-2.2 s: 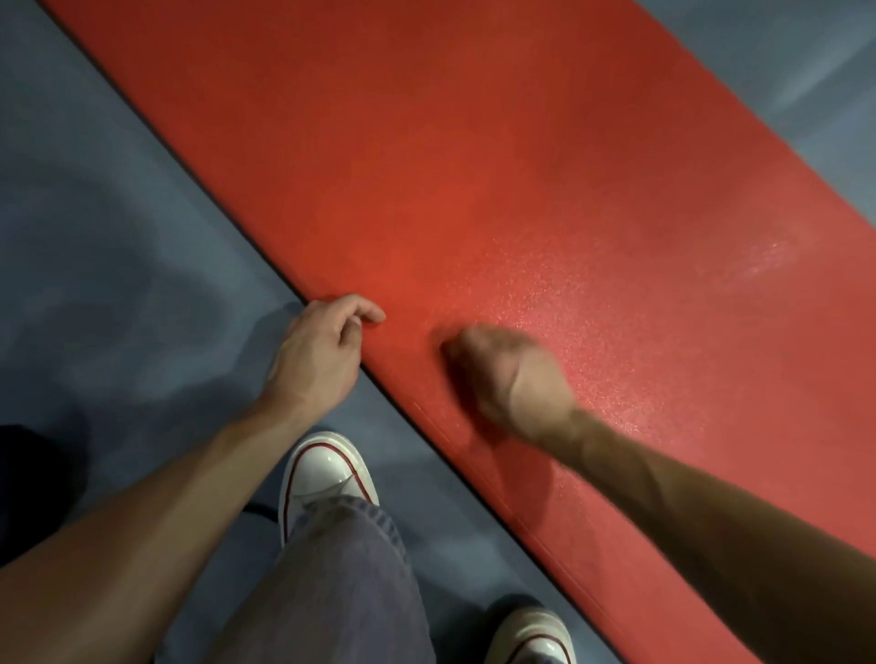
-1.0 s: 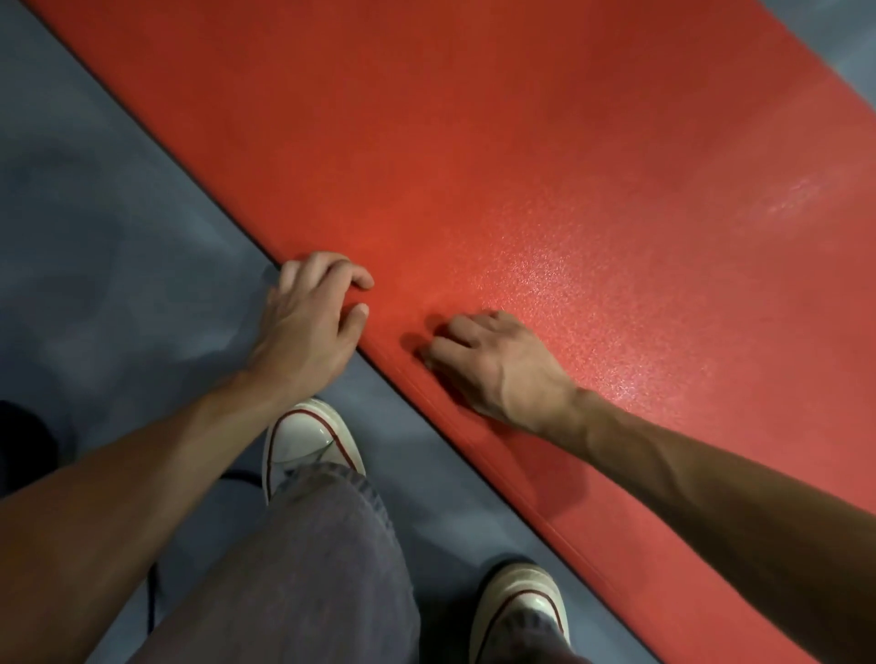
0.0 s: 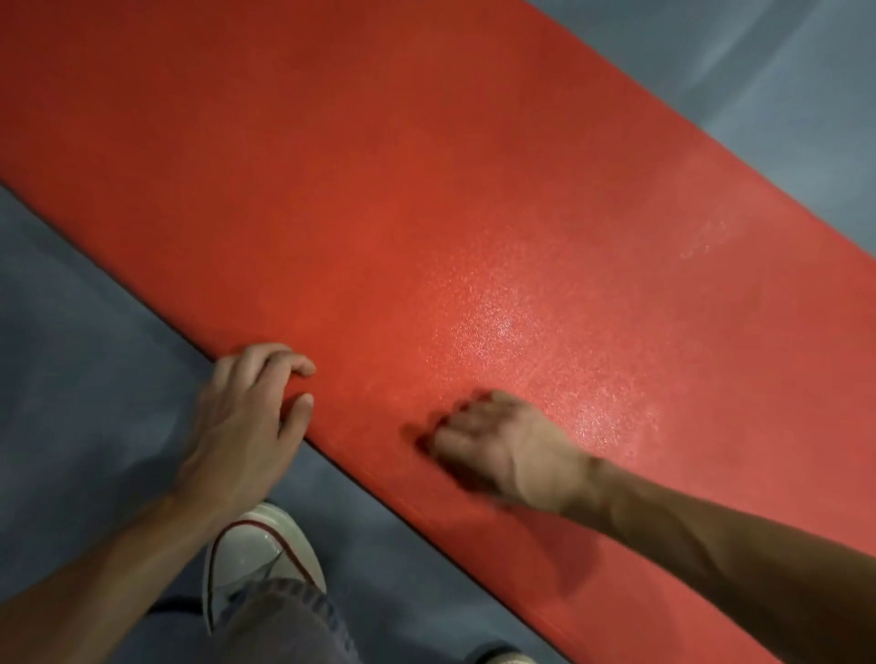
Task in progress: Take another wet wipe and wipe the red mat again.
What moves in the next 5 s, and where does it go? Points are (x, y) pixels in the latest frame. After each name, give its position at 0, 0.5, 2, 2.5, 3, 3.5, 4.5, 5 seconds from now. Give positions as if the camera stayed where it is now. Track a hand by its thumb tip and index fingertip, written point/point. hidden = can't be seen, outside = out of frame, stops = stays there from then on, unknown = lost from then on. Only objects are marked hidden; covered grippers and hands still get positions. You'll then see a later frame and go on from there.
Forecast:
small crumpled white wet wipe: (427, 441) (515, 233) (334, 479) (229, 397) (164, 331) (282, 312) (325, 410) (531, 214)
left hand: (302, 404)/(306, 376) (259, 404)/(273, 376) (169, 401)/(186, 373) (106, 411)/(118, 388) (82, 417)/(93, 391) (136, 398)/(147, 368) (292, 334)/(305, 307) (339, 310)/(355, 287)
right hand: (442, 453)/(427, 435) (516, 227)/(526, 233) (369, 457)/(319, 472) (232, 385)/(232, 388) (175, 318)/(171, 320) (295, 314)/(298, 304) (339, 408)/(347, 394) (542, 219)/(547, 221)

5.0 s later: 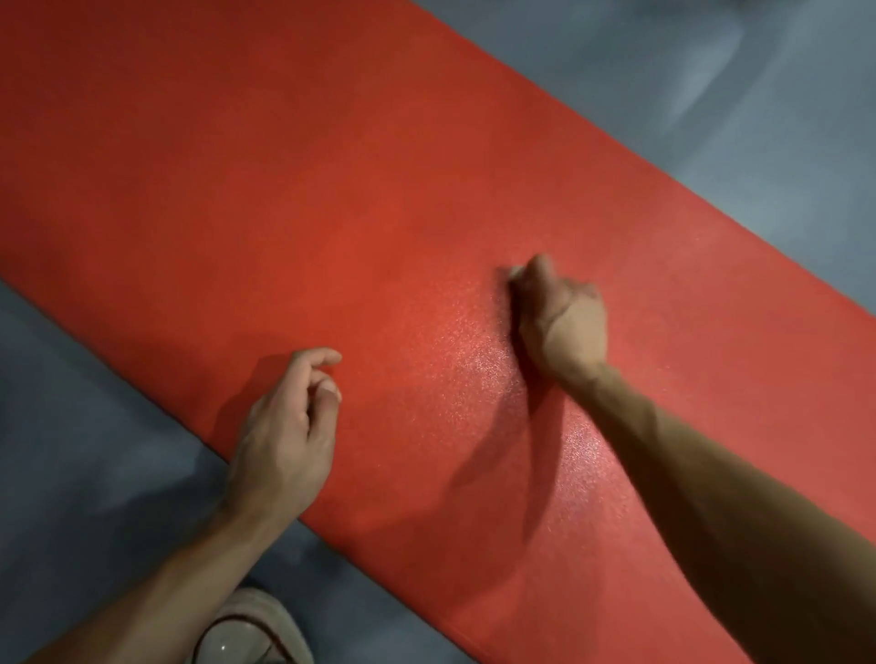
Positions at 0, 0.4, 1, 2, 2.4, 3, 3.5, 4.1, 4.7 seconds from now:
small crumpled white wet wipe: (515, 274) (554, 249) (634, 223) (541, 137) (540, 137) (538, 145) (591, 158) (653, 172) (629, 149)
left hand: (324, 383)/(340, 359) (330, 378)/(343, 354) (371, 331)/(384, 312) (432, 158)/(393, 182) (431, 140)/(379, 142) (441, 117)/(371, 132) (432, 130)/(375, 127) (432, 135)/(378, 133) (431, 138)/(379, 135)
right hand: (525, 278)/(530, 281) (562, 248)/(571, 251) (640, 233)/(645, 235) (542, 141)/(546, 149) (543, 147)/(550, 152) (539, 153)/(547, 154) (536, 144)/(548, 144) (650, 170)/(660, 180) (641, 144)/(648, 150)

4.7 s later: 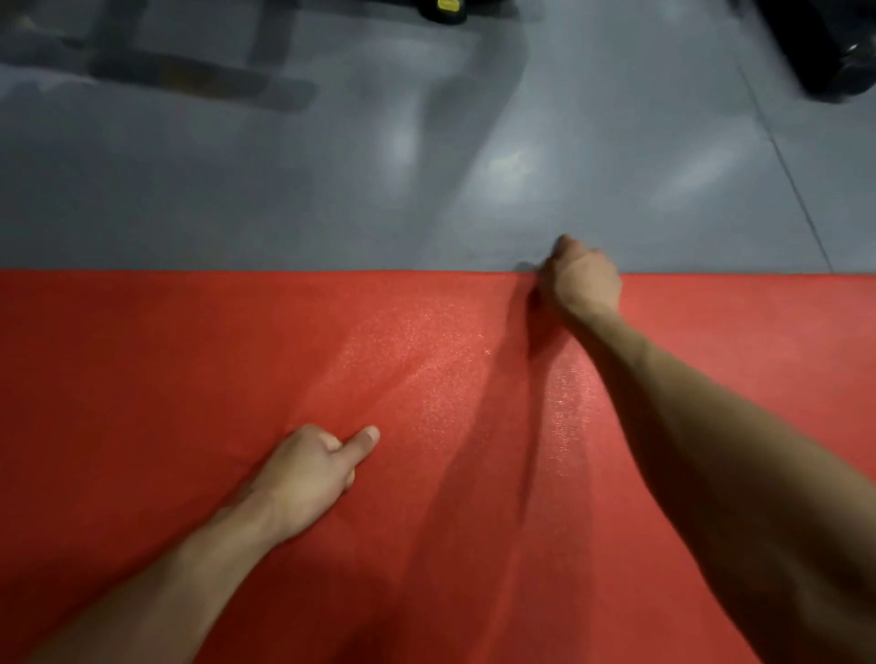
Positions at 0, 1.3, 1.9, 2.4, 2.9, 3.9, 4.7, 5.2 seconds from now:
small crumpled white wet wipe: (542, 274) (509, 264) (570, 281) (622, 294) (610, 301) (418, 358) (632, 343) (484, 371)
right hand: (554, 269)/(558, 264) (519, 269)/(525, 268) (522, 286)/(526, 270) (629, 300)/(637, 297) (617, 297)/(631, 299) (429, 359)/(439, 362) (640, 346)/(653, 353) (493, 373)/(506, 377)

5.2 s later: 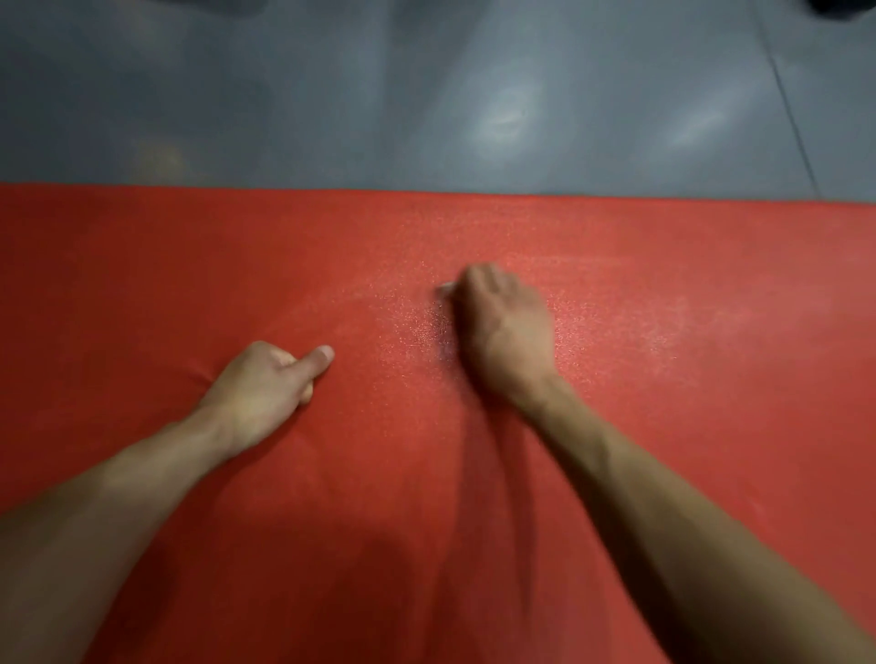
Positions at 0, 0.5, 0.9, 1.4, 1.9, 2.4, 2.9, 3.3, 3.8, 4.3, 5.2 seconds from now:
small crumpled white wet wipe: (448, 289) (364, 336) hidden hidden hidden (420, 180) (536, 214) (626, 240) (401, 307) (433, 302) (604, 317)
left hand: (329, 346)/(297, 401) (331, 345)/(291, 408) (329, 346)/(292, 412) (330, 346)/(296, 403) (329, 345)/(298, 402) (330, 344)/(293, 404) (330, 344)/(300, 409) (328, 345)/(293, 404) (346, 398)/(284, 446) (211, 505)/(178, 430) (205, 503)/(172, 428)
right hand: (456, 290)/(471, 295) (390, 351)/(388, 336) (522, 312)/(531, 302) (564, 261)/(576, 247) (577, 218)/(585, 212) (436, 179)/(441, 169) (504, 181)/(504, 176) (631, 239)/(646, 244) (416, 317)/(417, 299) (443, 318)/(448, 292) (622, 330)/(633, 322)

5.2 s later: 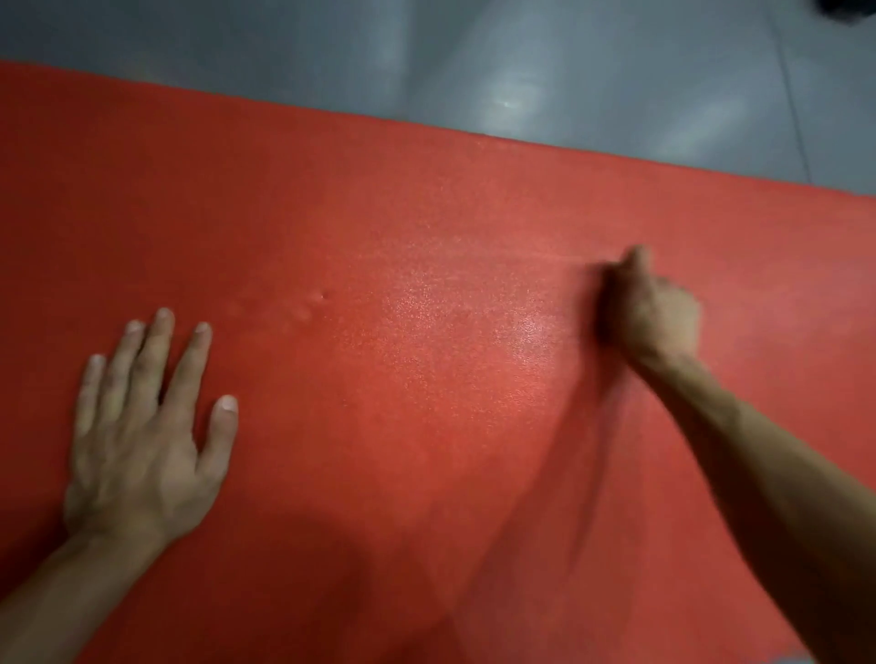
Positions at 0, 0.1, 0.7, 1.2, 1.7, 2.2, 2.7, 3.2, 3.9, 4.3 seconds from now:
small crumpled white wet wipe: (612, 266) (675, 296) (661, 303) (513, 311) hidden hidden hidden (683, 352) (638, 356) (433, 431)
right hand: (628, 277)/(638, 272) (680, 296)/(694, 305) (667, 303)/(682, 309) (531, 332)/(537, 311) (354, 345)/(355, 321) (471, 288)/(473, 259) (540, 272)/(556, 264) (685, 355)/(702, 363) (645, 358)/(654, 364) (422, 413)/(451, 371)

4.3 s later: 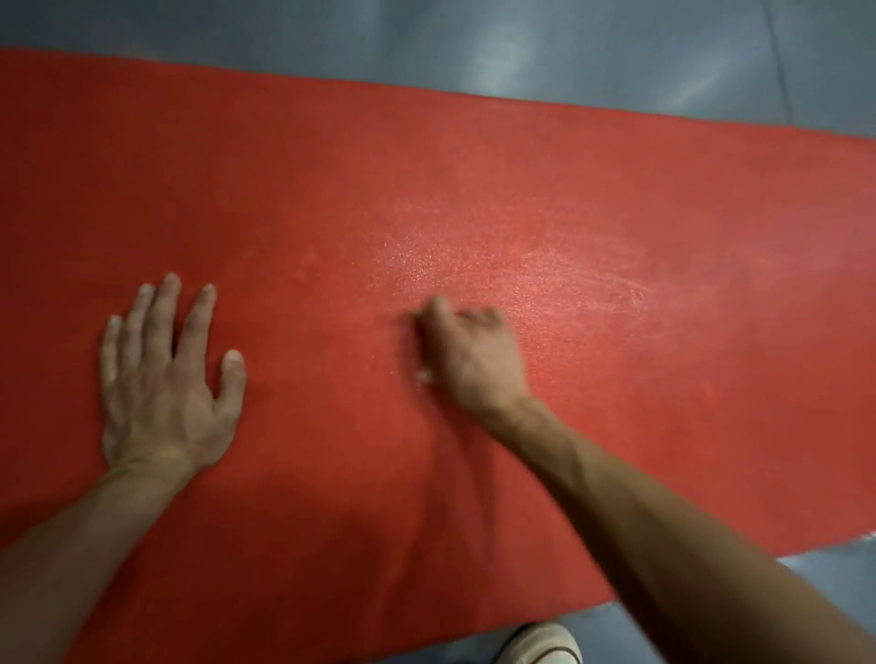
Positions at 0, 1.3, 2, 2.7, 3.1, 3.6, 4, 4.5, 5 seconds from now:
small crumpled white wet wipe: (424, 375) (350, 360) (436, 396) (458, 387) (365, 441) (472, 445) (632, 463) (614, 479) (544, 484)
left hand: (229, 350)/(195, 284) (225, 353)/(192, 286) (226, 353)/(193, 288) (225, 354)/(193, 287) (224, 354)/(195, 289) (225, 355)/(195, 291) (225, 356)/(192, 291) (301, 487)/(297, 420) (300, 488)/(298, 422)
right hand: (414, 360)/(438, 319) (366, 368)/(375, 371) (448, 406)/(453, 412) (478, 397)/(482, 396) (381, 457)/(383, 457) (481, 454)/(485, 466) (636, 462)/(650, 480) (614, 488)/(630, 496) (552, 494)/(561, 504)

